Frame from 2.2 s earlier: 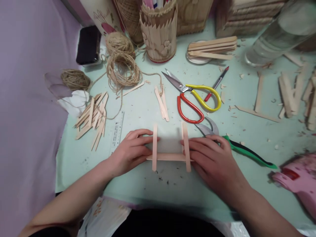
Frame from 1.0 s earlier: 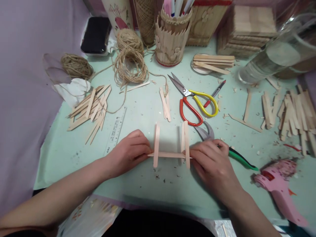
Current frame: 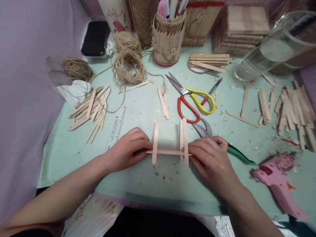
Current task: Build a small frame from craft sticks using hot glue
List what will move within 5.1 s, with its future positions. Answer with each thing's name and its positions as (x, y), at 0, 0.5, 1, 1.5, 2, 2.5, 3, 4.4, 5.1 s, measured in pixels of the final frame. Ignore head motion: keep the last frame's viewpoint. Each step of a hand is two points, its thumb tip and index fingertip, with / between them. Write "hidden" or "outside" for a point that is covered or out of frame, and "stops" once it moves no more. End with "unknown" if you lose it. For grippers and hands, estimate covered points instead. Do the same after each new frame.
craft stick frame: (168, 152) (169, 153) (166, 146) (167, 146) (167, 146) (167, 146) (168, 146) stops
left hand: (149, 150)/(153, 151) (145, 156)/(151, 124) (153, 153)/(150, 122) (154, 153)/(154, 135) (151, 150)/(154, 132) (151, 150)/(152, 126) (151, 150)/(154, 129) (151, 152)/(155, 130) (154, 155)/(156, 133)
right hand: (189, 150)/(185, 153) (198, 152)/(192, 154) (194, 148)/(190, 145) (182, 154)/(184, 138) (183, 151)/(183, 138) (183, 151)/(183, 141) (184, 151)/(184, 143) (185, 150)/(184, 144) (183, 152)/(184, 139)

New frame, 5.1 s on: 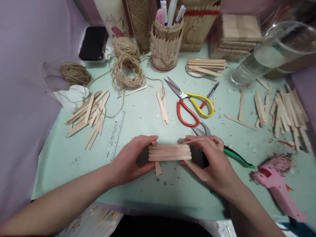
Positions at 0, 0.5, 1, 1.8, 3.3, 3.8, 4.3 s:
left hand: (155, 161)/(158, 139) (153, 159)/(157, 136) (152, 158)/(156, 136) (154, 161)/(157, 133) (115, 122)/(117, 116) (119, 125)/(121, 115) (157, 114)/(160, 107)

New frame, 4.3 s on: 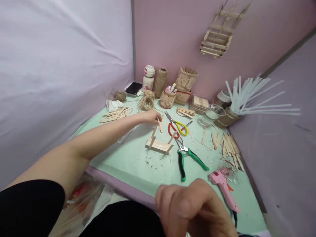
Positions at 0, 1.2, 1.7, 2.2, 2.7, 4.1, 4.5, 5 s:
single wooden craft stick: (160, 125) (165, 116) (166, 102) (163, 107) (140, 99) (149, 131) stops
left hand: (158, 124)/(160, 122) (161, 114)/(159, 115) (153, 94)/(151, 88) (163, 113)/(163, 105) (147, 107)/(145, 106) (148, 134)/(149, 136) stops

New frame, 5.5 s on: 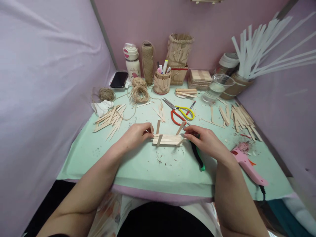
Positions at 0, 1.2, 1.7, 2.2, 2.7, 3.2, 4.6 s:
single wooden craft stick: (152, 130) (152, 131) (151, 131) (149, 129) (144, 113) (147, 121) (151, 129)
left hand: (152, 134)/(153, 135) (154, 134)/(153, 135) (152, 134)/(152, 135) (151, 132)/(151, 133) (144, 119)/(146, 120) (146, 131)/(148, 132) (149, 135)/(152, 135)
right hand: (185, 134)/(183, 133) (182, 146)/(177, 133) (181, 146)/(177, 136) (181, 147)/(177, 136) (180, 146)/(179, 131) (183, 143)/(182, 127) (179, 147)/(178, 132)

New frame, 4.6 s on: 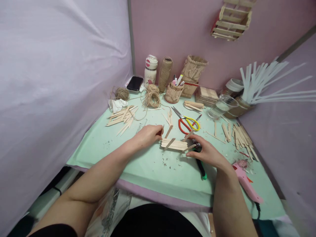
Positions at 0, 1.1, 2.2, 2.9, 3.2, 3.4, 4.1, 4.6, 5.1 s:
right hand: (185, 153)/(185, 139) (183, 153)/(183, 141) (182, 152)/(182, 143) (182, 152)/(182, 143) (182, 152)/(182, 143) (182, 152)/(182, 143) (182, 153)/(182, 142) (199, 150)/(199, 134) (216, 130)/(216, 128)

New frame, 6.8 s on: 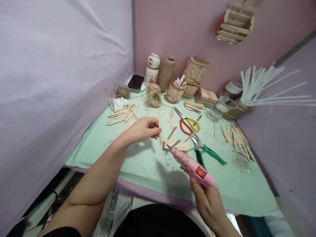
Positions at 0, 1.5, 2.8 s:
left hand: (161, 131)/(160, 132) (162, 137)/(161, 140) (162, 137)/(162, 140)

